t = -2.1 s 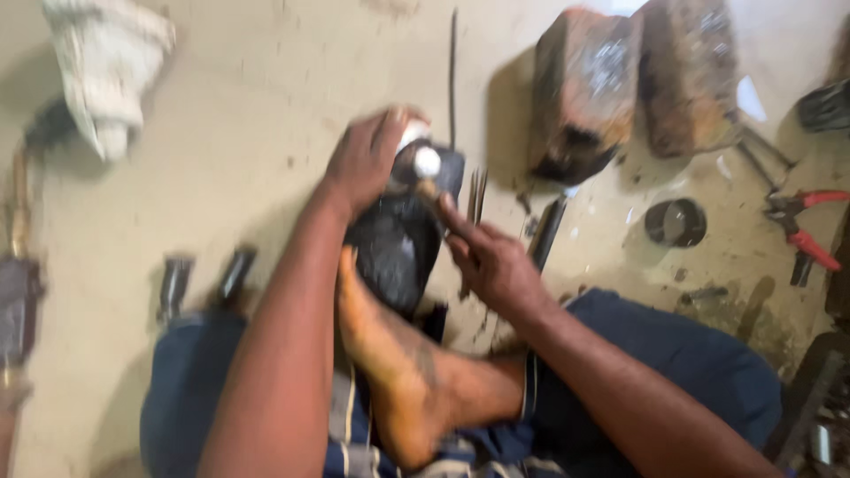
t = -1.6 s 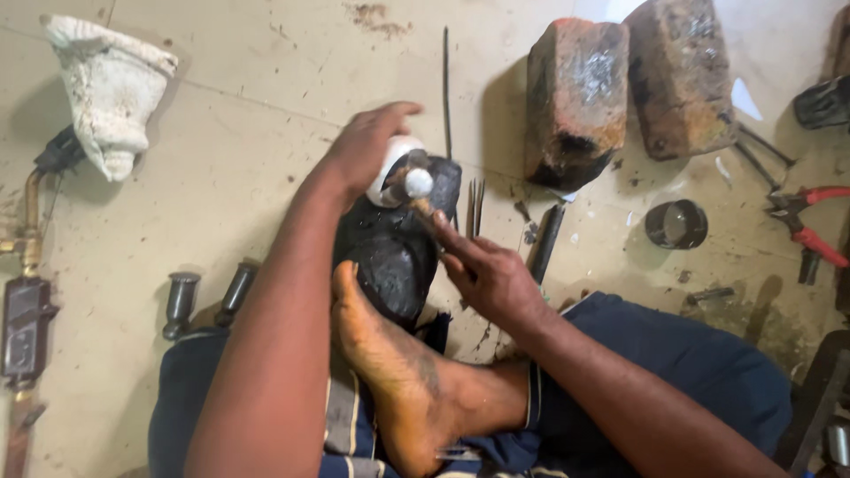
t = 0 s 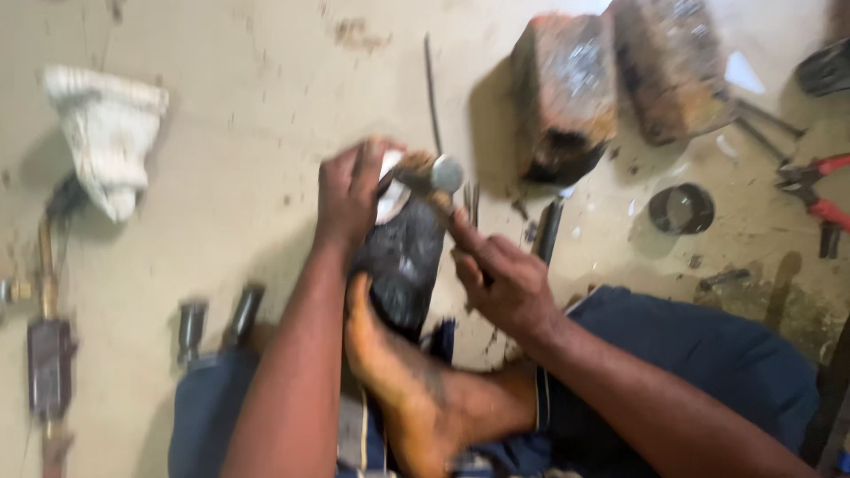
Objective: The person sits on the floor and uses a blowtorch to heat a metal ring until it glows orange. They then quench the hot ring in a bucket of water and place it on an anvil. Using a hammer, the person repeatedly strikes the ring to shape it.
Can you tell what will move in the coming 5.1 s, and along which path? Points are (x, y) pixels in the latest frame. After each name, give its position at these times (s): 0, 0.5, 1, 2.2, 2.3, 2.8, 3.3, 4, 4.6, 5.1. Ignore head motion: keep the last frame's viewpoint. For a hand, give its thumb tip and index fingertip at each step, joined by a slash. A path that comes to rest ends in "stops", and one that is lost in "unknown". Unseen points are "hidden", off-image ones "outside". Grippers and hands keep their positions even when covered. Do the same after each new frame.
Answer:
small hammer with wooden handle: (460, 226) (464, 225) (458, 220) (458, 226) (437, 227) (436, 227) (459, 224) (449, 222) (437, 236) (451, 223)
left hand: (379, 140)/(403, 153) (376, 114)/(405, 153) (367, 122)/(404, 150) (359, 138)/(393, 149) (366, 136)/(398, 145) (367, 116)/(409, 156) (362, 128)/(402, 151) (361, 143)/(401, 152) (352, 125)/(395, 120) (364, 122)/(402, 156)
right hand: (454, 257)/(448, 215) (456, 256)/(452, 215) (458, 258)/(455, 214) (455, 263)/(443, 222) (446, 268)/(433, 226) (455, 266)/(449, 223) (456, 261)/(447, 224) (452, 264)/(448, 220) (448, 273)/(438, 232) (455, 261)/(452, 221)

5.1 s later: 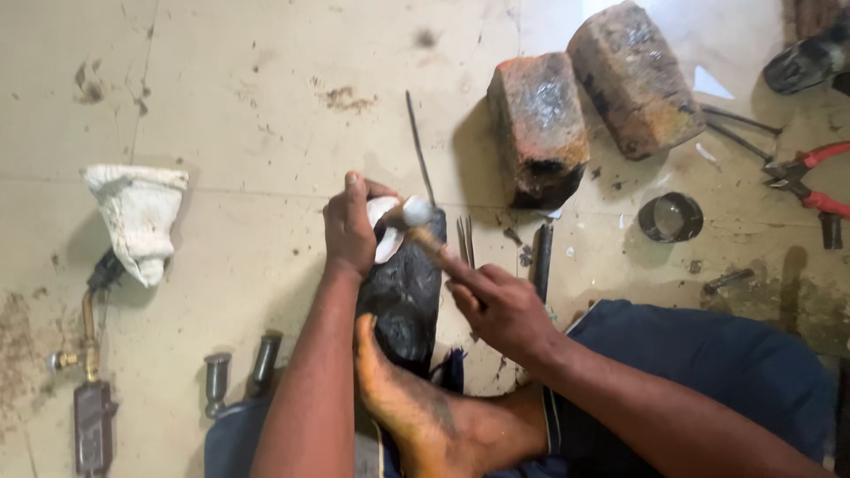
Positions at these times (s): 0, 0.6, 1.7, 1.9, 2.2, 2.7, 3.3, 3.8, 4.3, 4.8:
left hand: (354, 176)/(393, 201) (354, 190)/(391, 199) (352, 181)/(393, 184) (365, 166)/(399, 197) (358, 173)/(399, 195) (355, 186)/(393, 194) (357, 199)/(391, 194) (352, 190)/(388, 186) (359, 169)/(397, 193) (352, 184)/(392, 196)

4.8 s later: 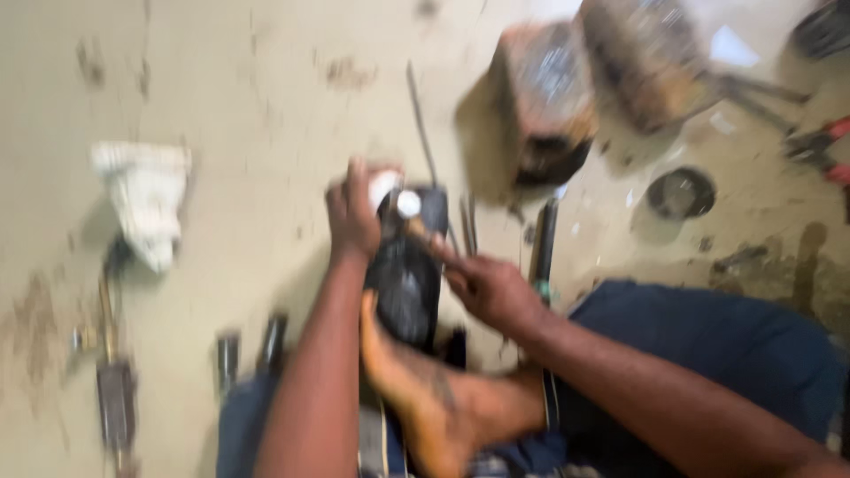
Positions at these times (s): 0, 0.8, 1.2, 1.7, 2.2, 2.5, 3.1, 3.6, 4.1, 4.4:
small hammer with wooden handle: (436, 244) (435, 243) (437, 244) (451, 232) (437, 239) (444, 236) (452, 236) (463, 226) (437, 239) (438, 235)
left hand: (351, 163)/(393, 175) (355, 175)/(387, 170) (350, 161)/(387, 160) (349, 150)/(391, 179) (348, 159)/(390, 174) (350, 168)/(389, 176) (354, 177)/(389, 175) (356, 145)/(393, 176) (354, 156)/(393, 174) (355, 160)/(391, 177)
right hand: (453, 275)/(441, 241) (451, 275)/(439, 237) (449, 281)/(436, 241) (457, 269)/(448, 231) (450, 279)/(439, 237) (451, 271)/(442, 234) (456, 274)/(444, 235) (464, 264)/(462, 224) (450, 281)/(437, 240) (450, 275)/(439, 238)

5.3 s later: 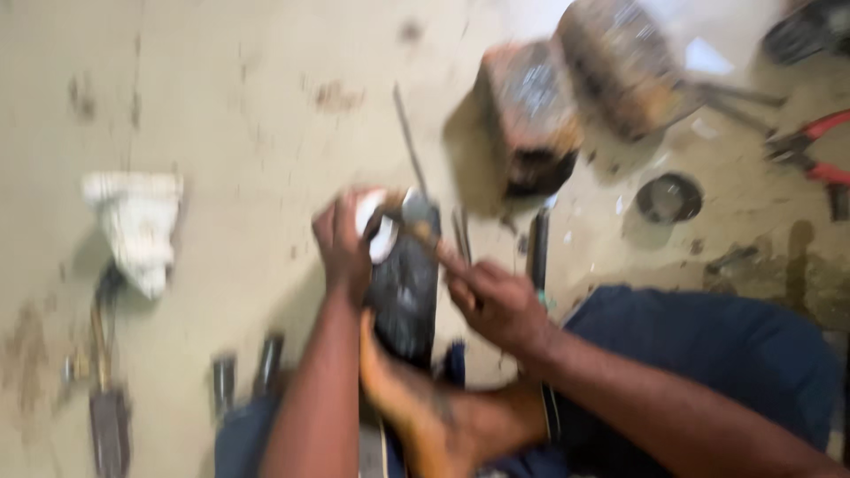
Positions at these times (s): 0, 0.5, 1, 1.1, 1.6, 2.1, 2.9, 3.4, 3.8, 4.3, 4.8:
left hand: (346, 194)/(381, 195) (350, 167)/(385, 199) (345, 175)/(384, 195) (342, 176)/(381, 194) (350, 189)/(383, 195) (363, 196)/(383, 194) (356, 166)/(383, 194) (348, 172)/(386, 190) (344, 181)/(383, 193) stops

